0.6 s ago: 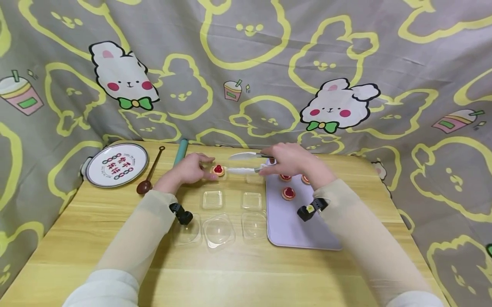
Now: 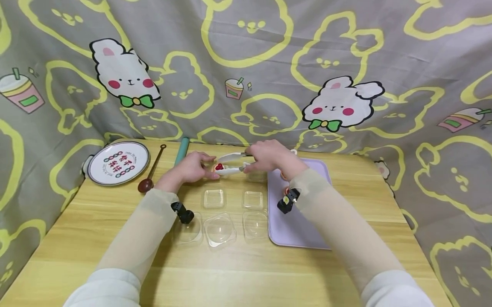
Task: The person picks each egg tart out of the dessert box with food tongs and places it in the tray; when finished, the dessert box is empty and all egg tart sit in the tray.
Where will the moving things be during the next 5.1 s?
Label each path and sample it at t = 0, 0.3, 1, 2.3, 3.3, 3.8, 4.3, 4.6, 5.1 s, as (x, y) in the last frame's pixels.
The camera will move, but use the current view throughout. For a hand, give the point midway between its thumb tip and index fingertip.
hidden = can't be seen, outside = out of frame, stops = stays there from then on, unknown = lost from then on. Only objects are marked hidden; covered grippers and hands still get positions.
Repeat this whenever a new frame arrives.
white-tipped metal food tongs: (243, 162) (241, 161) (244, 160) (317, 174) (341, 198) (343, 196) (354, 194) (363, 193) (367, 194)
egg tart with red topping: (220, 169) (219, 168) (222, 164) (290, 173) (315, 196) stops
right hand: (244, 163) (242, 163) (245, 162) (325, 178) (351, 207) (351, 203) (362, 200) (369, 200) (374, 199)

